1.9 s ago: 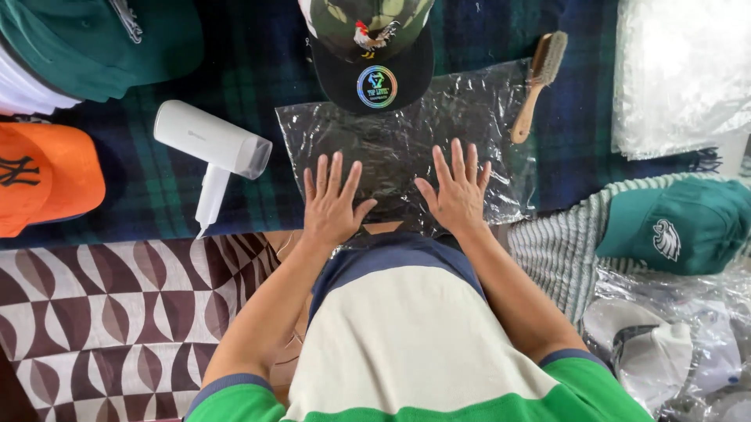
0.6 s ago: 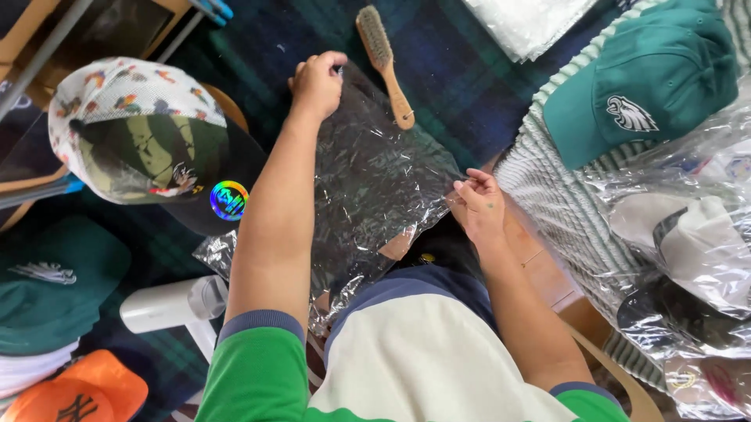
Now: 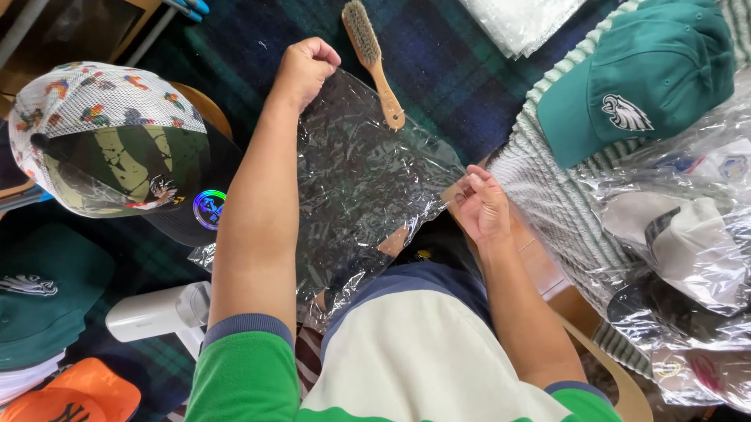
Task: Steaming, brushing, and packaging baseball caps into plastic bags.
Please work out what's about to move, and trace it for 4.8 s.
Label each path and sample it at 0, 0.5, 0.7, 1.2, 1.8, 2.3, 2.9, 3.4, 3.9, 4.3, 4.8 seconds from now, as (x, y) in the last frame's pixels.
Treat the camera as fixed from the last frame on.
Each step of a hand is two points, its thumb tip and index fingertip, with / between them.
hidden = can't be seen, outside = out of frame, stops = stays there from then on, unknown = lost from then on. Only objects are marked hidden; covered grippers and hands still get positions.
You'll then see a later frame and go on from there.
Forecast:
clear plastic bag: (346, 199) (352, 200) (352, 202) (349, 198) (347, 201) (343, 199) (329, 199) (321, 203) (334, 188) (383, 174) (382, 167)
left hand: (334, 67)/(340, 66) (335, 73)/(339, 70) (336, 75)/(340, 71) (340, 67)/(346, 65) (328, 68)/(339, 69) (333, 73)/(335, 68) (395, 120)/(376, 79) (341, 168)/(322, 141) (300, 232)/(266, 223) (269, 250)/(283, 227) (298, 224)/(325, 210)
right hand: (468, 179)/(474, 169) (482, 170)/(487, 174) (482, 170)/(489, 175) (486, 177)/(480, 172) (476, 189)/(474, 183) (467, 186)/(464, 181) (390, 166)/(413, 129) (412, 211)/(419, 180) (374, 268)/(343, 265) (449, 231)/(441, 205) (463, 210)/(446, 195)

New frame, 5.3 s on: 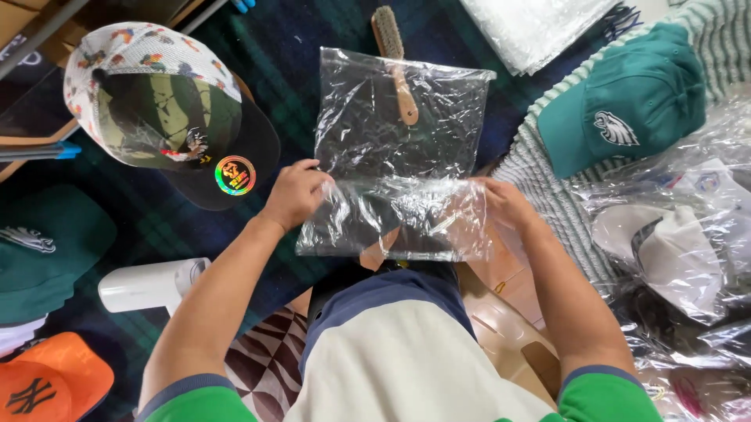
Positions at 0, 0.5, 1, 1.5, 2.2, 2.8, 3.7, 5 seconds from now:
clear plastic bag: (399, 164) (396, 143) (399, 137) (390, 130) (390, 132) (392, 134) outside outside
left hand: (330, 184)/(332, 178) (326, 165)/(319, 168) (394, 140)/(367, 100) (385, 132)/(355, 94) (403, 133)/(380, 91) (391, 162)/(367, 120) outside outside
right hand: (480, 186)/(467, 181) (472, 180)/(461, 193) (416, 141)/(438, 97) (403, 129)/(422, 88) (399, 113)/(411, 75) (397, 147)/(414, 107) outside outside

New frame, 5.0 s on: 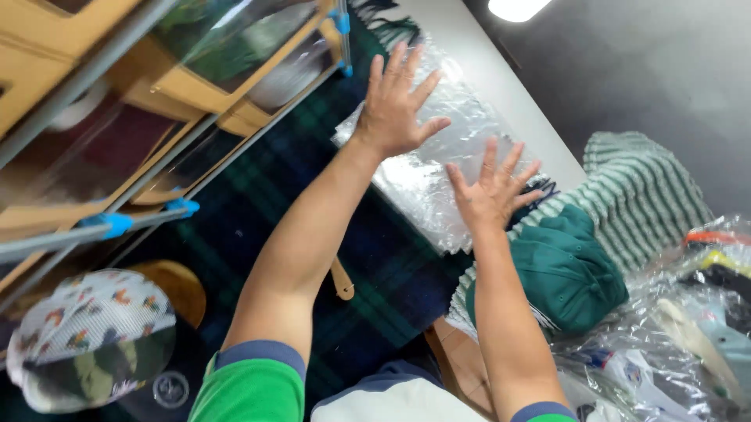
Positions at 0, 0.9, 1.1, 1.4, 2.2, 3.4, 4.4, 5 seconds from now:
camo and white mesh rooster cap: (103, 349) (109, 356) (109, 372) outside (226, 369) outside (201, 409) (227, 369)
wooden-handled brush: (340, 277) (340, 277) (340, 277) (340, 277) (340, 277) (316, 257) (200, 358) outside
left hand: (445, 125)/(438, 81) (39, 383)/(58, 343) (27, 400)/(50, 357) outside/(90, 421) (224, 412)/(226, 404) outside outside outside/(216, 418)
right hand: (449, 169)/(494, 140) (48, 349)/(93, 291) (60, 354)/(100, 304) outside/(137, 379) (271, 385)/(269, 365) (320, 275)/(336, 256) (233, 352)/(232, 335) outside/(125, 421)

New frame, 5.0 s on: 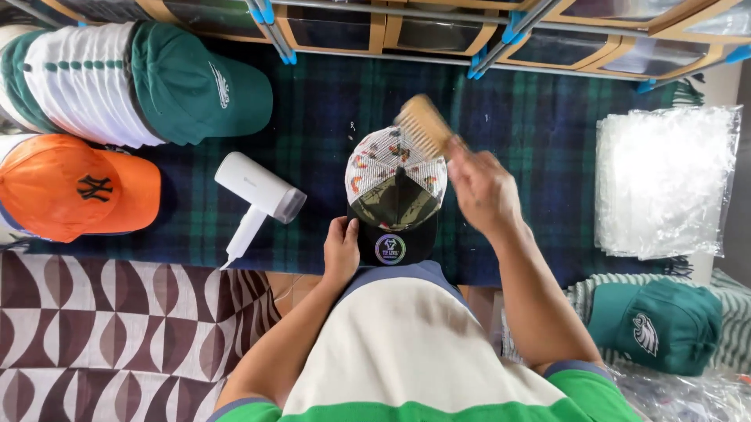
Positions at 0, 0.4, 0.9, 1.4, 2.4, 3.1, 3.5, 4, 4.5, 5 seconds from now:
wooden-handled brush: (437, 135) (440, 121) (440, 167) (466, 195) (455, 147) (461, 185) (474, 202) (452, 152) (445, 139) (458, 194)
left hand: (353, 220)/(353, 219) (394, 156)/(386, 135) (396, 130)/(387, 126) (408, 118)/(395, 133) (393, 114)/(385, 131) (394, 119)/(385, 137) (395, 123)/(384, 138) (390, 122)/(380, 136) (382, 121)/(369, 110) (379, 123)/(377, 116)
right hand: (456, 165)/(452, 145) (454, 145)/(449, 136) (454, 194)/(457, 174) (461, 214)/(462, 201) (465, 175)/(466, 157) (459, 210)/(460, 197) (470, 227)/(468, 211) (458, 179)/(457, 168) (456, 154)/(450, 144) (457, 219)/(470, 198)

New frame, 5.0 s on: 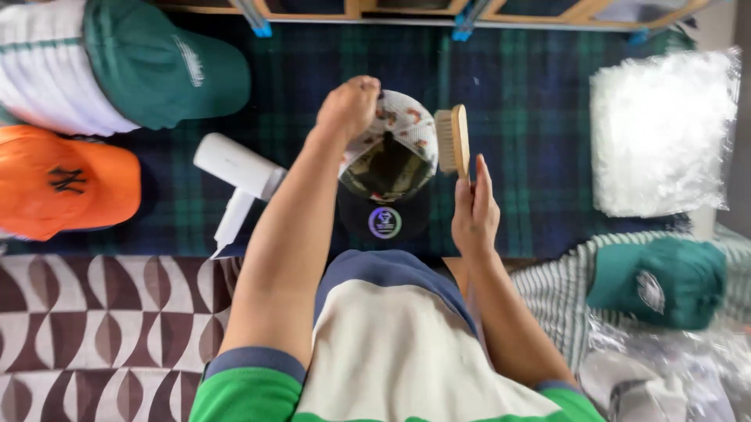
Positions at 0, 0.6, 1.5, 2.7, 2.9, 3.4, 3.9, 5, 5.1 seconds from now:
wooden-handled brush: (458, 150) (398, 236) (404, 230) (467, 150) (419, 174) (456, 172) (394, 239) (478, 176) (421, 204)
right hand: (458, 180)/(470, 157) (418, 246)/(415, 226) (434, 233)/(431, 218) (457, 177)/(463, 193) (431, 199)/(436, 198) (458, 198)/(464, 205) (420, 235)/(424, 222) (479, 195)/(488, 183) (438, 211)/(452, 202)

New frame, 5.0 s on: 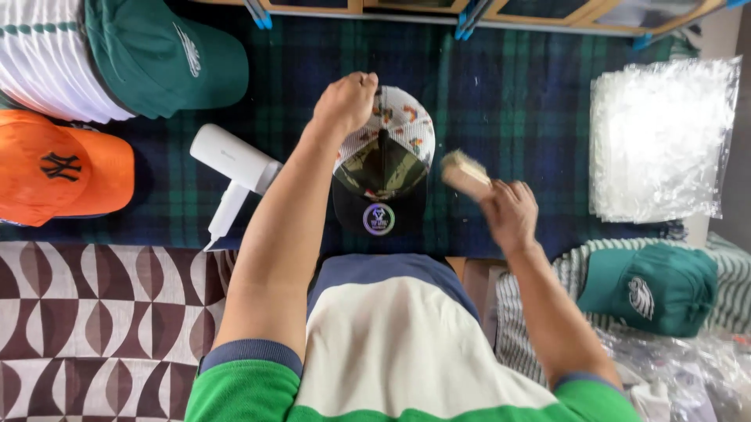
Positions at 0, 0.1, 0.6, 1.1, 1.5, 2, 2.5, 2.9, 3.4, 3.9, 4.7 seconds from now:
wooden-handled brush: (472, 179) (415, 206) (444, 172) (458, 151) (428, 102) (405, 90) (423, 99) (428, 101) (425, 100) (454, 150) (454, 164)
left hand: (369, 78)/(370, 81) (369, 80)/(370, 79) (374, 79)/(367, 91) (380, 75)/(375, 95) (371, 76)/(365, 95) (359, 85)/(353, 91) (358, 96)/(363, 92) (374, 76)/(367, 95) (365, 81)/(366, 93) (366, 86)/(365, 95) (359, 91)/(363, 86)
right hand: (473, 198)/(482, 186) (432, 213)/(446, 204) (448, 197)/(433, 204) (463, 181)/(459, 168) (442, 112)/(440, 114) (440, 95)/(434, 93) (448, 126)/(445, 110) (447, 132)/(443, 120) (445, 109)/(434, 110) (458, 172)/(452, 164) (450, 180)/(450, 168)

